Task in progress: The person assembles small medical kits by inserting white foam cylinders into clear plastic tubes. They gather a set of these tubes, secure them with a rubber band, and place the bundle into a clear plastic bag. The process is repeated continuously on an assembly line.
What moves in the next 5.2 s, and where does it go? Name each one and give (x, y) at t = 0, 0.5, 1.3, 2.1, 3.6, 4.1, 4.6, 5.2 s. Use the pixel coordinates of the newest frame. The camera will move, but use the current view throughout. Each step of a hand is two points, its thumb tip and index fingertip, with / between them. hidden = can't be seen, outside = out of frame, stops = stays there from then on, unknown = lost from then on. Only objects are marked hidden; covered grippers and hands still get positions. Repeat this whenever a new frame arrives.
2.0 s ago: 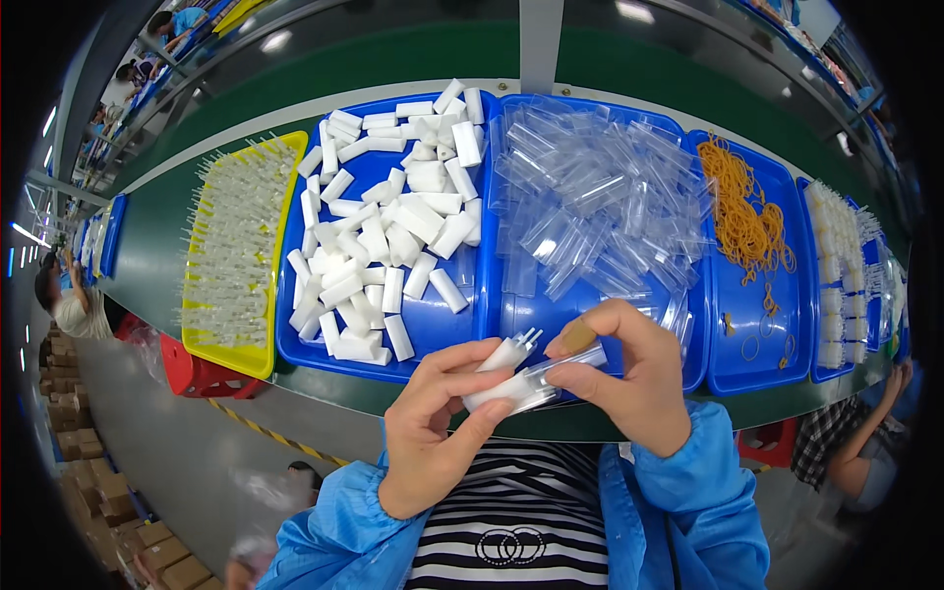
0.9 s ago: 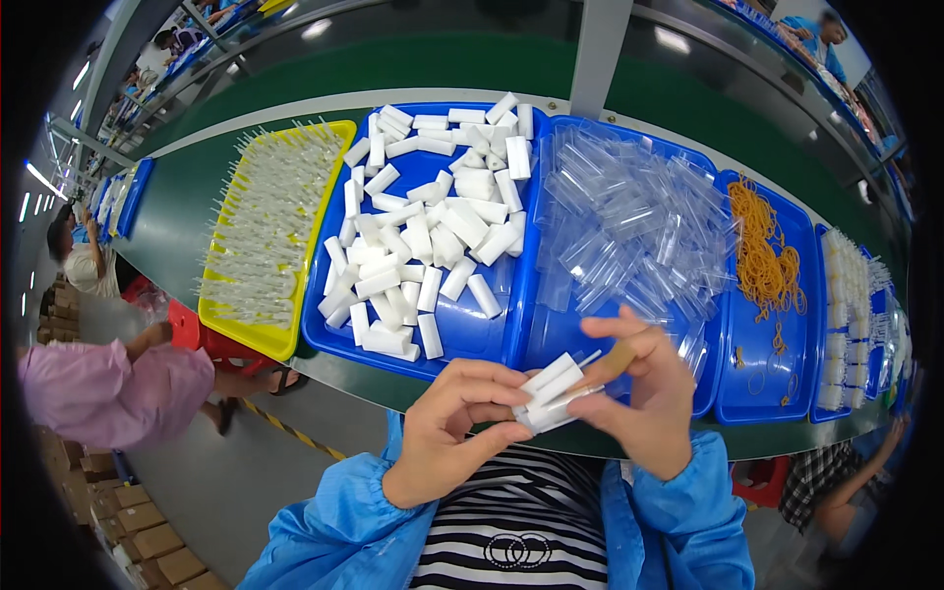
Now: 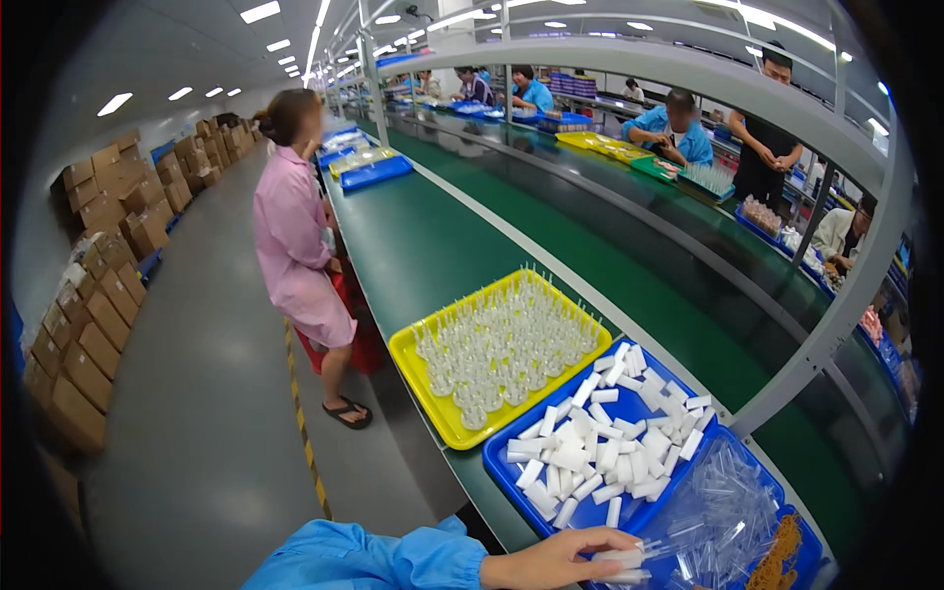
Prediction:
bundle of white foam cylinders on pronged holder: (619, 563) (607, 551) (626, 554) (628, 579) (639, 575) outside (619, 564) (604, 581)
clear plastic tube: hidden hidden (683, 568) (662, 586) (647, 568) outside hidden hidden
left hand: (620, 567)/(638, 551) (603, 560)/(622, 543) (625, 566)/(639, 554) (627, 588)/(641, 574) outside/(617, 574) outside/(638, 576) (615, 564)/(617, 533) outside/(618, 572)
right hand: outside outside (680, 573)/(710, 552) (662, 589)/(685, 569) outside/(660, 573) outside outside outside

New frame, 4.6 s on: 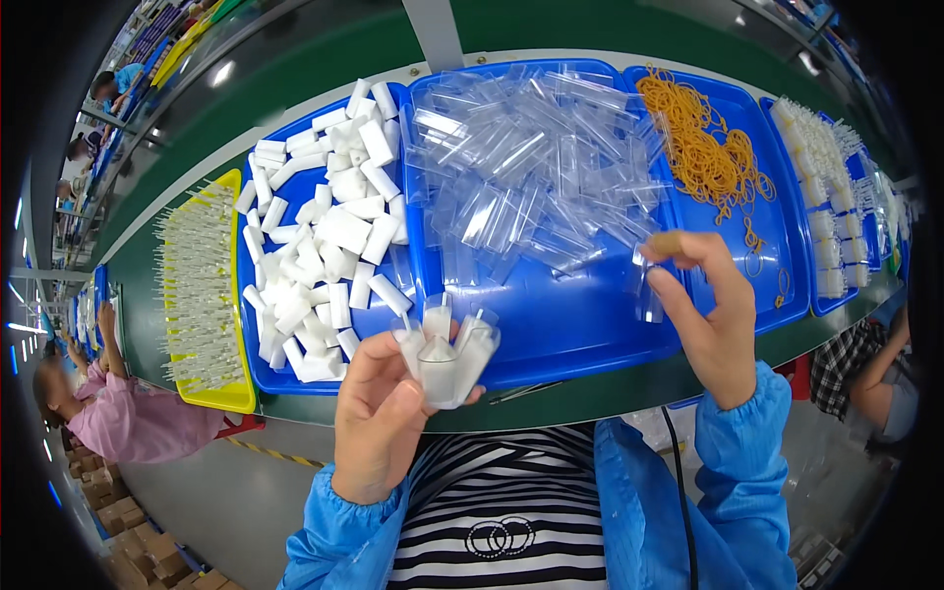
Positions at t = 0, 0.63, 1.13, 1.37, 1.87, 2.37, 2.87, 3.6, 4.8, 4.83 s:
bundle of white foam cylinders on pronged holder: (445, 358) (458, 390) (455, 398) (525, 368) (504, 357) (499, 353) (481, 386) (399, 351) (540, 353) (539, 355)
orange rubber band: hidden (749, 268) hidden hidden hidden hidden (524, 350) (501, 348) hidden hidden
left hand: (414, 386)/(413, 321) (511, 413)/(471, 353) (512, 405)/(490, 369) (547, 387)/(538, 346) (541, 384)/(519, 343) (533, 378)/(521, 347) (540, 405)/(505, 369) (468, 359)/(432, 338) (560, 384)/(551, 352) (559, 387)/(550, 351)
right hand: (653, 282)/(660, 246) (745, 287)/(751, 272) (748, 281)/(750, 278) (756, 280)/(765, 271) (754, 268)/(764, 258) (770, 275)/(780, 262) (543, 351)/(543, 336) (542, 337)/(540, 329) (526, 436)/(485, 320) (529, 425)/(497, 309)

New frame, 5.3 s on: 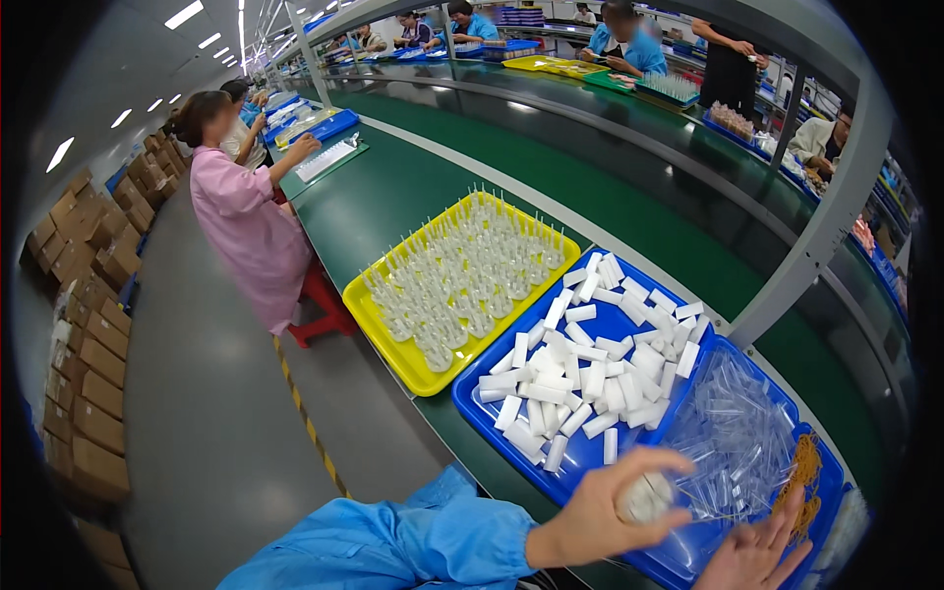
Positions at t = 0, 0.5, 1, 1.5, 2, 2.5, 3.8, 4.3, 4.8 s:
bundle of white foam cylinders on pronged holder: (645, 497) (658, 542) (628, 518) (630, 568) (633, 549) (634, 553) (624, 560) (693, 580) (814, 564)
orange rubber band: hidden hidden (617, 529) (633, 561) (624, 553) (628, 551) (629, 556) hidden hidden
left hand: (680, 522)/(689, 463) (647, 563)/(684, 481) (641, 561)/(663, 483) outside/(639, 524) (604, 574)/(658, 512) (592, 571)/(635, 536) outside/(642, 524) outside/(685, 543) (604, 531)/(652, 501)
right hand: (814, 535)/(793, 493) (628, 582)/(692, 526) (635, 567)/(691, 502) outside/(674, 537) (633, 589)/(690, 533) (637, 583)/(667, 534) outside/(664, 542) outside/(719, 559) unknown

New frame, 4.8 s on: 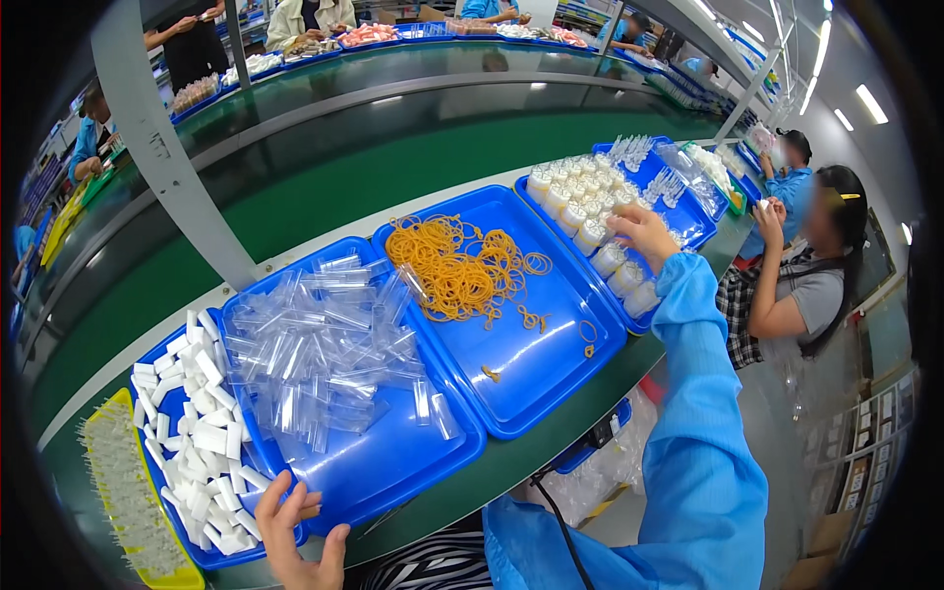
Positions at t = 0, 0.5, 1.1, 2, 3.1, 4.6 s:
clear pronged plastic holder: hidden hidden (179, 554) (172, 552) (239, 509) (269, 539)
white foam cylinder: hidden hidden hidden (244, 496) (246, 486) (263, 549)
left hand: (333, 524)/(300, 485) (302, 535)/(268, 513) (187, 556)/(174, 547) (200, 568)/(186, 562) (270, 530)/(242, 520) (297, 559)/(273, 562)
right hand: (615, 219)/(617, 210) (643, 204)/(630, 190) (244, 521)/(230, 513) (261, 503)/(245, 499) (248, 500)/(230, 462) (263, 532)/(238, 525)

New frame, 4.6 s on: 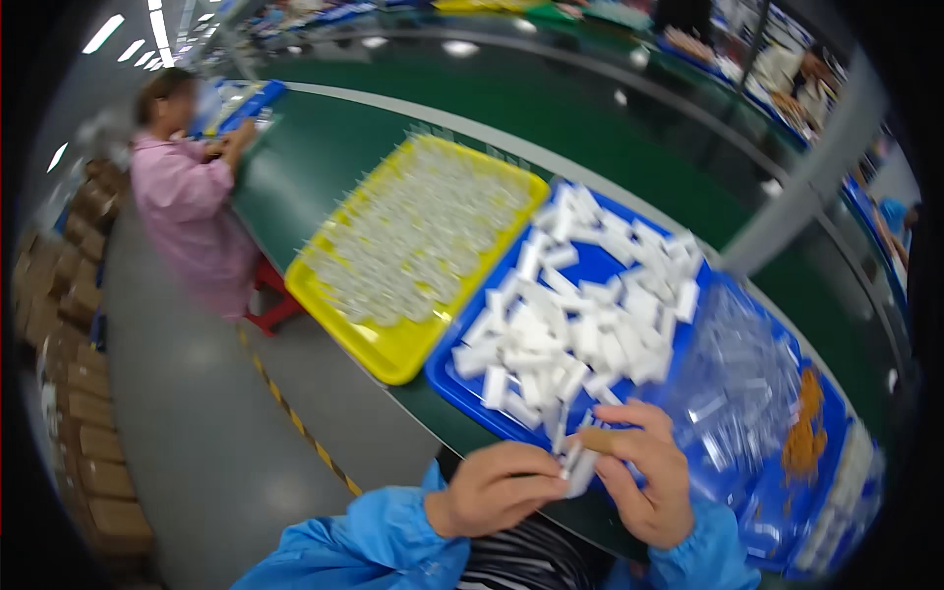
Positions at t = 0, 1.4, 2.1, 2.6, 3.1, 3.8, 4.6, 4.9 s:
clear pronged plastic holder: (568, 457) (609, 457) (592, 463) (531, 417) (559, 470) (553, 470) (519, 439) (555, 465)
white foam cylinder: (581, 472) (630, 454) hidden hidden hidden hidden hidden hidden
white foam cylinder: hidden (693, 390) (622, 465) hidden hidden hidden hidden hidden
white foam cylinder: hidden hidden hidden hidden (626, 428) (583, 462) hidden hidden
white foam cylinder: hidden hidden hidden hidden hidden hidden (589, 407) (608, 422)
left hand: (551, 488)/(558, 482) (587, 498)/(616, 489) (575, 475)/(581, 462) (518, 447)/(533, 440) (529, 502)/(564, 500) (536, 497)/(549, 491) (492, 474)/(527, 467) (522, 500)/(561, 500)
right hand: (600, 461)/(596, 436) (704, 394)/(701, 361) (627, 477)/(643, 431) (580, 447)/(573, 425) (626, 433)/(635, 405) (585, 483)/(591, 454) (602, 416)/(598, 385) (616, 425)/(626, 394)

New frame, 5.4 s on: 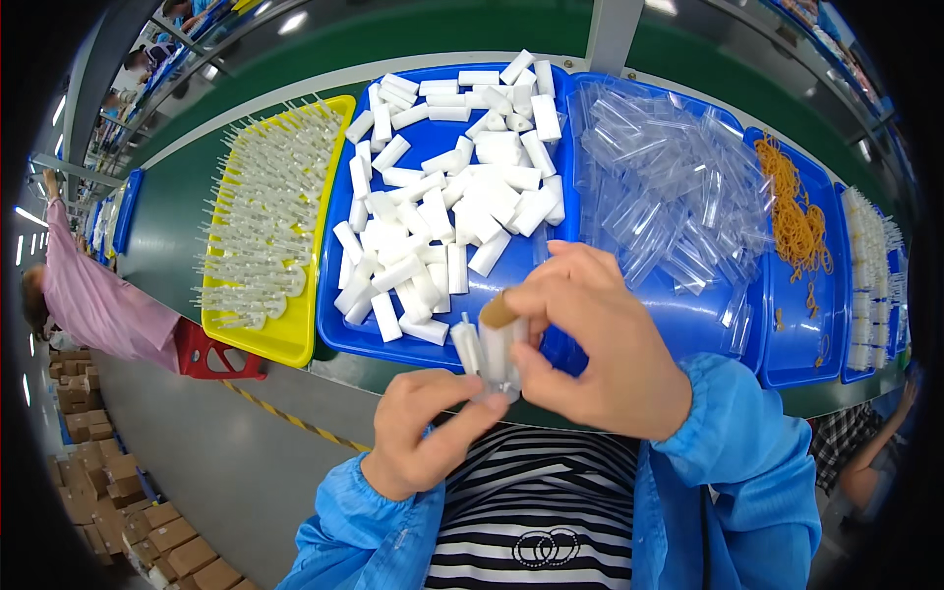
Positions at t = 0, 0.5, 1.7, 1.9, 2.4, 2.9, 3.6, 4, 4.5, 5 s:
clear pronged plastic holder: (491, 364) (464, 369) (504, 387) (507, 388) (507, 369) (494, 367) (543, 378) (611, 364) (618, 364) (601, 369)
white foam cylinder: hidden hidden (526, 297) (526, 325) (529, 303) (503, 370) hidden hidden hidden hidden
clear plastic tube: hidden hidden hidden hidden hidden hidden hidden (674, 265) (678, 352) (656, 362)
left hand: (478, 408)/(501, 394) (459, 401)/(449, 391) (494, 443)/(517, 429) (499, 442)/(519, 431) (497, 428)/(521, 403) (487, 418)/(486, 402) (514, 411)/(505, 359) (590, 395)/(600, 352) (608, 389)/(618, 345) (593, 390)/(606, 357)
right hand: (525, 352)/(509, 322) (494, 356)/(478, 314) (536, 300)/(515, 252) (537, 319)/(515, 279) (540, 297)/(528, 258) (518, 384)/(516, 337) (553, 420)/(562, 375) (691, 309)/(693, 276) (694, 355)/(693, 326) (661, 369)/(670, 341)

